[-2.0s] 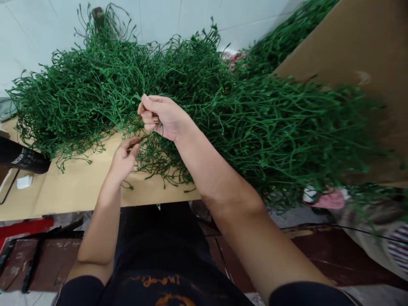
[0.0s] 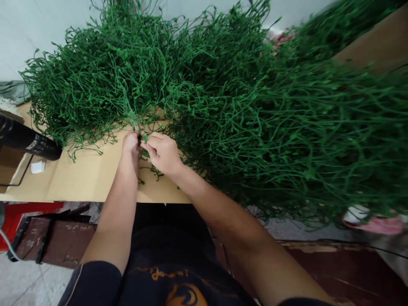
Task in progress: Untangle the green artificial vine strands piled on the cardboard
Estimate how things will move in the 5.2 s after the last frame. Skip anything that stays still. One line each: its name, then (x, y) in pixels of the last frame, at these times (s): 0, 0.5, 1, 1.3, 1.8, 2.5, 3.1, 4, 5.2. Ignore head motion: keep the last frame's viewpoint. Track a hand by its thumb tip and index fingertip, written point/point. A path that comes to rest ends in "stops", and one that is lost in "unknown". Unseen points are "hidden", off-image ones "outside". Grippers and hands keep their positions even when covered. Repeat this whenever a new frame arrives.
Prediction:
tangled bunch of green vine strands: (138, 136) (138, 131) (150, 129) (152, 129) (149, 130) (150, 130) (145, 132) (153, 128) (157, 127)
left hand: (141, 135)/(141, 128) (138, 126)/(141, 126) (156, 126)/(156, 125) (155, 126)/(151, 126) (153, 127)/(150, 129) (153, 121)/(153, 124) (145, 125)/(145, 127) (153, 120)/(153, 123) (159, 117)/(158, 121)
right hand: (143, 143)/(149, 154) (171, 111)/(171, 126) (163, 119)/(163, 124) (162, 122)/(164, 131) (155, 135)/(159, 146) (172, 118)/(165, 126) (143, 151)/(142, 161) (160, 128)/(159, 136) (160, 128)/(164, 140)

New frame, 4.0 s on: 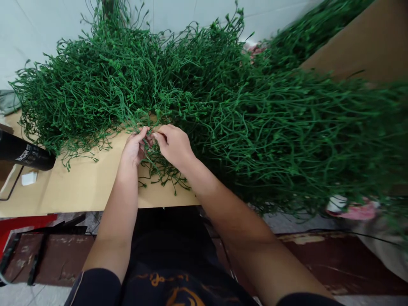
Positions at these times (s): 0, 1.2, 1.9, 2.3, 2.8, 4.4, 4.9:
tangled bunch of green vine strands: (148, 134) (152, 133) (149, 135) (153, 133) (149, 134) (158, 134) (154, 135)
left hand: (148, 126)/(148, 129) (153, 123)/(153, 128) (146, 126)/(147, 130) (150, 127)/(149, 130) (148, 125)/(151, 126) (161, 129)/(158, 134) (157, 130)/(155, 132)
right hand: (155, 134)/(154, 141) (156, 133)/(160, 145) (164, 131)/(169, 134) (156, 124)/(156, 132) (160, 132)/(163, 142) (169, 125)/(170, 124) (159, 129)/(159, 132)

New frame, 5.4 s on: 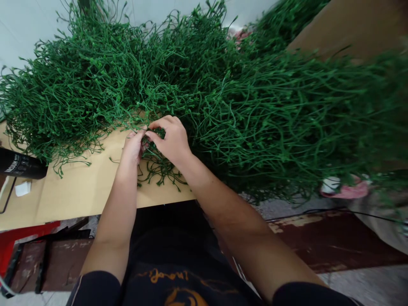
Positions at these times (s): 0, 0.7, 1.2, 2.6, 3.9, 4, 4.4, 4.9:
tangled bunch of green vine strands: (145, 134) (141, 133) (128, 137) (133, 132) (114, 125) (120, 123) (134, 124) (137, 128)
green vine strand with buds: hidden hidden hidden (137, 129) (185, 94) (168, 82) hidden hidden
left hand: (148, 127)/(145, 130) (144, 129)/(142, 131) (126, 129)/(128, 129) unknown
right hand: (148, 132)/(150, 130) (145, 135)/(143, 137) (130, 168)/(125, 167) (140, 143)/(139, 146) (201, 71)/(178, 108) (188, 66)/(178, 95) (151, 115)/(157, 98) (136, 117)/(138, 124)

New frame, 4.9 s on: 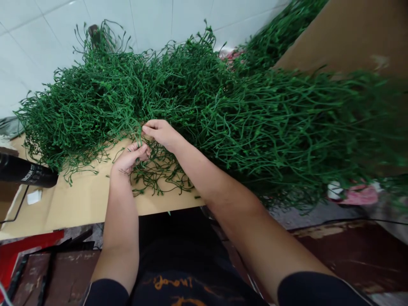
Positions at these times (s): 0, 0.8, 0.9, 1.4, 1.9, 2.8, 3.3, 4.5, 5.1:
tangled bunch of green vine strands: (142, 139) (137, 146) (136, 146) (142, 145) (135, 137) (138, 134) (148, 137) (135, 138) (120, 143)
left hand: (148, 145)/(147, 152) (135, 132)/(138, 138) (135, 133)/(138, 138) (143, 138)/(143, 140) (138, 131)/(141, 137) (140, 133)/(140, 137) (150, 142)/(152, 141) (133, 130)/(134, 135) (119, 134)/(122, 139)
right hand: (141, 129)/(143, 136) (146, 144)/(148, 150) (144, 147)/(145, 150) (149, 137)/(150, 144) (169, 122)/(159, 135) (170, 128)/(174, 120) (152, 134)/(148, 132) (146, 151)/(146, 155) (143, 170)/(146, 178)

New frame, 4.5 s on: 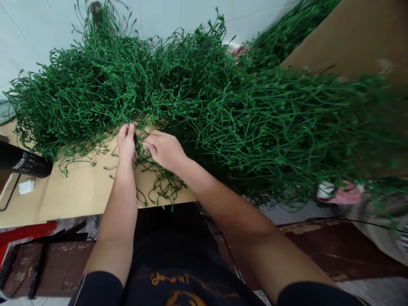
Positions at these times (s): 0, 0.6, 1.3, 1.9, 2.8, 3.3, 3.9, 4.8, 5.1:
tangled bunch of green vine strands: (135, 129) (119, 134) (139, 136) (115, 137) (139, 137) (141, 134) (138, 133) (140, 129) (122, 120)
left hand: (133, 120)/(135, 126) (118, 124)/(121, 130) (140, 123)/(136, 132) (116, 126)/(118, 133) (139, 133)/(136, 132) (144, 128)/(144, 132) (138, 127)/(139, 132) (137, 118)/(144, 124) (111, 105)/(122, 104)
right hand: (146, 143)/(146, 147) (143, 162)/(146, 171) (143, 142)/(145, 137) (154, 156)/(153, 161) (142, 145)/(145, 151) (154, 121)/(159, 113) (142, 143)/(142, 144) (176, 124)/(181, 107) (147, 199)/(146, 190)

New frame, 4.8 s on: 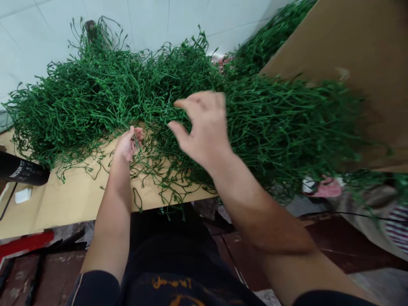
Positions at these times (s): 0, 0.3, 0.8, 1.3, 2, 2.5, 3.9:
tangled bunch of green vine strands: (135, 134) (118, 126) (124, 130) (147, 133) (144, 140) (139, 142) (136, 138)
left hand: (132, 125)/(139, 130) (107, 113)/(117, 112) (123, 120)/(124, 118) (149, 143)/(151, 145) (146, 132)/(140, 143) (141, 131)/(142, 136) (137, 132)/(139, 139)
right hand: (167, 130)/(171, 114) (144, 202)/(143, 193) (191, 205)/(194, 204) (151, 149)/(152, 128) (144, 148)/(146, 142) (144, 146)/(147, 150) (140, 145)/(141, 140)

